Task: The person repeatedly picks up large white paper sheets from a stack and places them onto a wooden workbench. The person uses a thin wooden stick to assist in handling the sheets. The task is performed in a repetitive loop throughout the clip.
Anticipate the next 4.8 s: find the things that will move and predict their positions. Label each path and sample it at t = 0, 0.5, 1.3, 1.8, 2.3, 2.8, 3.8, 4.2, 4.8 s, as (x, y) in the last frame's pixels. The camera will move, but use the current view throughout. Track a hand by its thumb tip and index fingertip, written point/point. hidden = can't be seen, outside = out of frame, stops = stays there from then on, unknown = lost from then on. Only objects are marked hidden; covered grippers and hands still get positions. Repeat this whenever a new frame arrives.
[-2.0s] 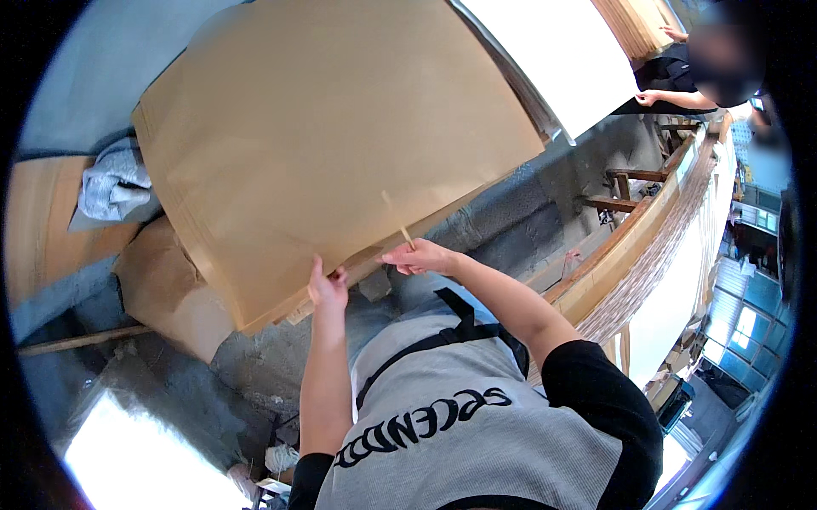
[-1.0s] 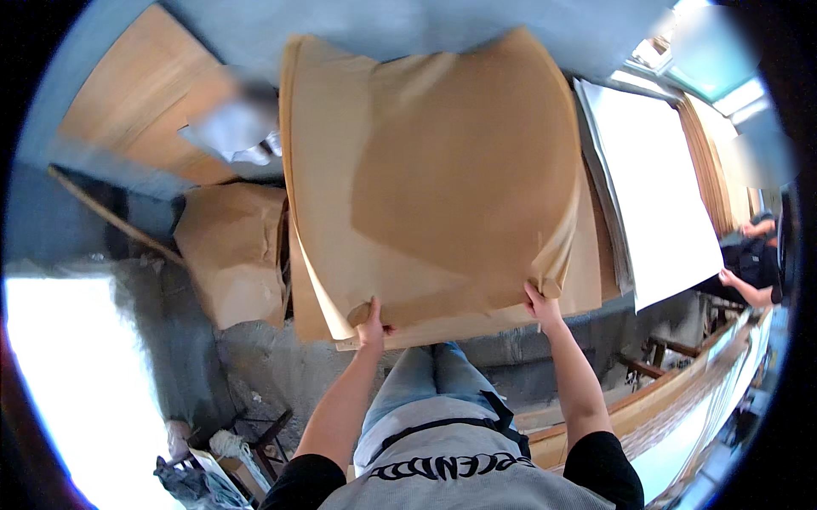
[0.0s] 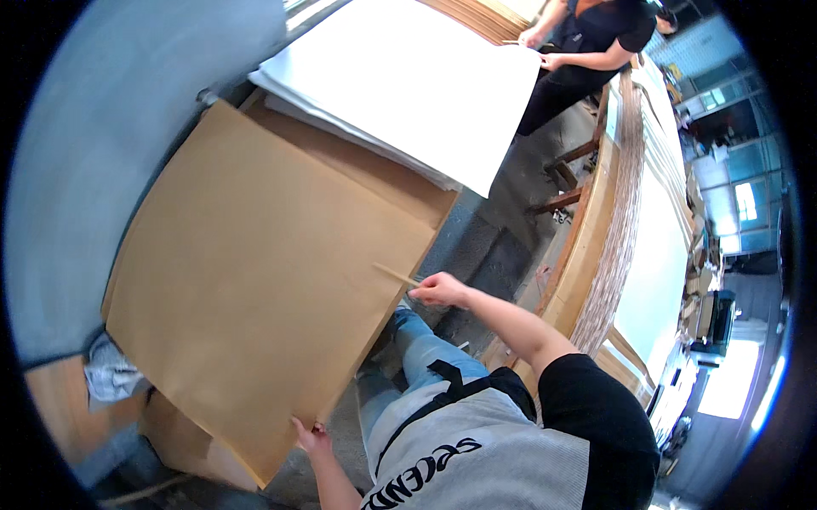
thin wooden stick: (401, 277) (491, 189) (480, 135) (236, 276) (286, 445) (322, 479) (428, 237) (437, 251) (449, 271)
bunch of brown paper sheets: (262, 287) (261, 288) (264, 280) (230, 322) (220, 392) (260, 454) (342, 385) (340, 402) (250, 429)
large white paper sheet: (389, 96) (389, 96) (401, 80) (366, 184) (274, 285) (258, 306) (254, 282) (262, 304) (288, 307)
left hand: (290, 417)/(303, 414) (288, 423)/(297, 422) (299, 422)/(309, 421) (315, 410)/(323, 406) (326, 401)/(331, 392) (322, 407)/(328, 399) (323, 413)/(335, 409) (326, 427)/(335, 422) (313, 442)/(323, 434)
right hand: (413, 295)/(421, 301) (483, 206)/(486, 209) (481, 153)/(486, 157) (274, 288)/(282, 280) (299, 434)/(289, 422) (337, 465)/(325, 456) (406, 237)/(410, 234) (380, 273)/(386, 274) (415, 250)/(419, 255)

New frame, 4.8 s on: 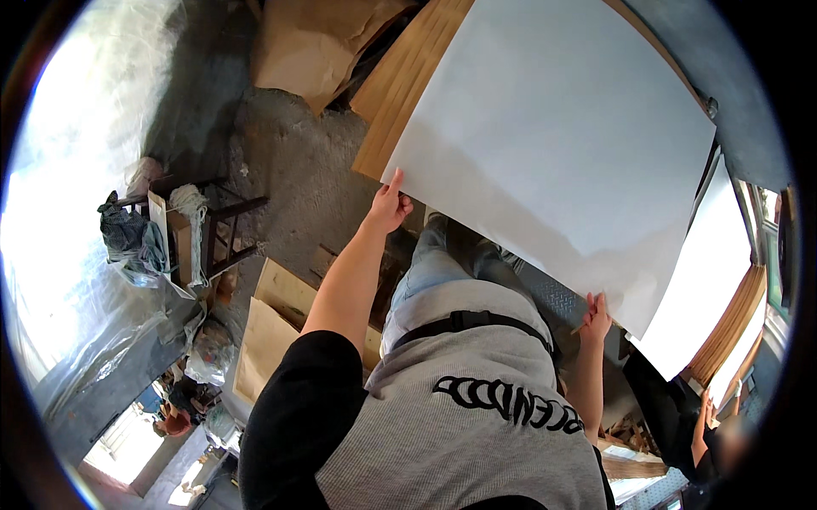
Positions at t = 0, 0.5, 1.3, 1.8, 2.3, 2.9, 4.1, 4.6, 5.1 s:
thin wooden stick: (582, 324) (577, 334) (577, 304) (585, 305) (629, 292) (637, 431) hidden (459, 491) (483, 434)
bunch of brown paper sheets: (406, 89) (402, 85) (437, 41) (471, 34) (625, 57) (741, 388) outside outside (531, 488)
large white paper sheet: (555, 159) (558, 162) (576, 154) (586, 163) (629, 188) hidden hidden outside (490, 485)
left hand: (399, 171)/(405, 182) (394, 168)/(398, 179) (376, 161)/(381, 170) (407, 169)/(413, 180) (428, 93)/(432, 110) unknown
right hand: (604, 295)/(598, 298) (604, 310)/(598, 312) (576, 291)/(567, 295) (585, 296)/(573, 298) (620, 297)/(603, 306) (647, 420)/(635, 426) outside (464, 490)/(461, 481) (480, 440)/(475, 434)

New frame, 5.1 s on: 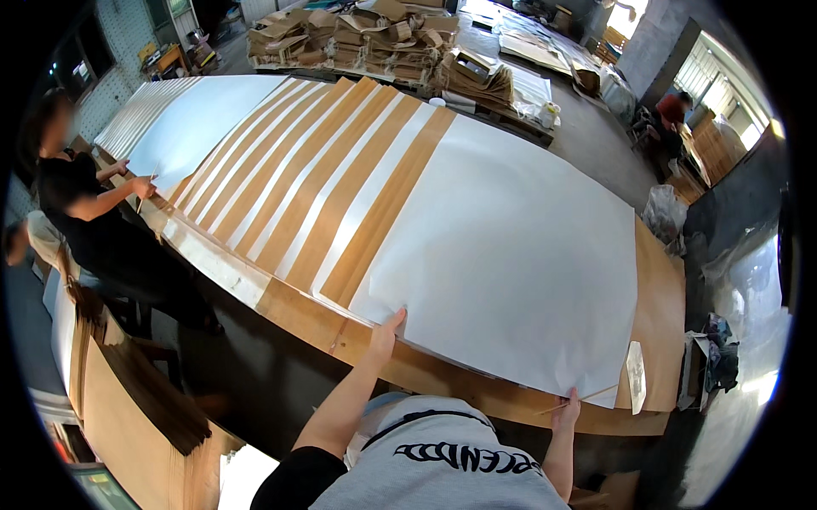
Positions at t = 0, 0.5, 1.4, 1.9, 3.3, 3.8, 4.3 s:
bunch of brown paper sheets: (389, 204) (384, 202) (383, 213) (378, 214) (385, 206) (404, 202) (421, 202)
large white paper sheet: (511, 255) (501, 247) (490, 265) (488, 261) (514, 282) (526, 283) (541, 283)
left hand: (401, 311)/(404, 306) (396, 313)/(400, 308) (347, 308)/(351, 313) (347, 310)/(350, 314) (405, 341)/(412, 333) stops
right hand: (577, 388)/(573, 383) (575, 387)/(570, 383) (580, 384)/(578, 380) (580, 383)/(577, 379) (566, 386)/(558, 385) (571, 385)/(558, 385) (566, 392)/(555, 393)

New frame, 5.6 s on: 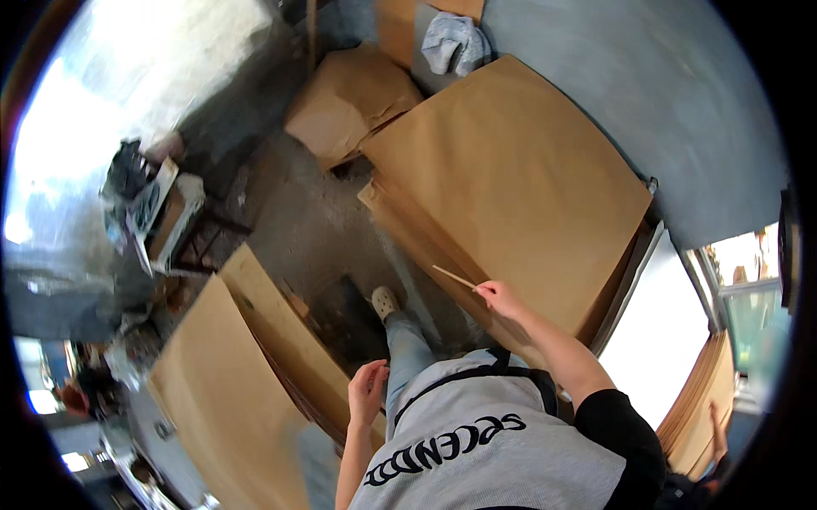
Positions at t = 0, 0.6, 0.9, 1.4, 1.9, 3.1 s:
thin wooden stick: (462, 280) (463, 195) (471, 122) (476, 113) (461, 104) (468, 111)
fanned brown paper sheets: (511, 191) (511, 191) (521, 162) (516, 158) (513, 152) (516, 165)
left hand: (383, 372)/(384, 365) (320, 235)/(326, 236) (334, 215)/(339, 216) (315, 159)/(317, 162) (310, 162)/(311, 166) (296, 171)/(297, 175)
right hand: (479, 289)/(477, 292) (474, 214)/(475, 221) (481, 133)/(478, 132) (485, 121)/(486, 123) (474, 115)/(472, 115) (477, 125)/(473, 123)

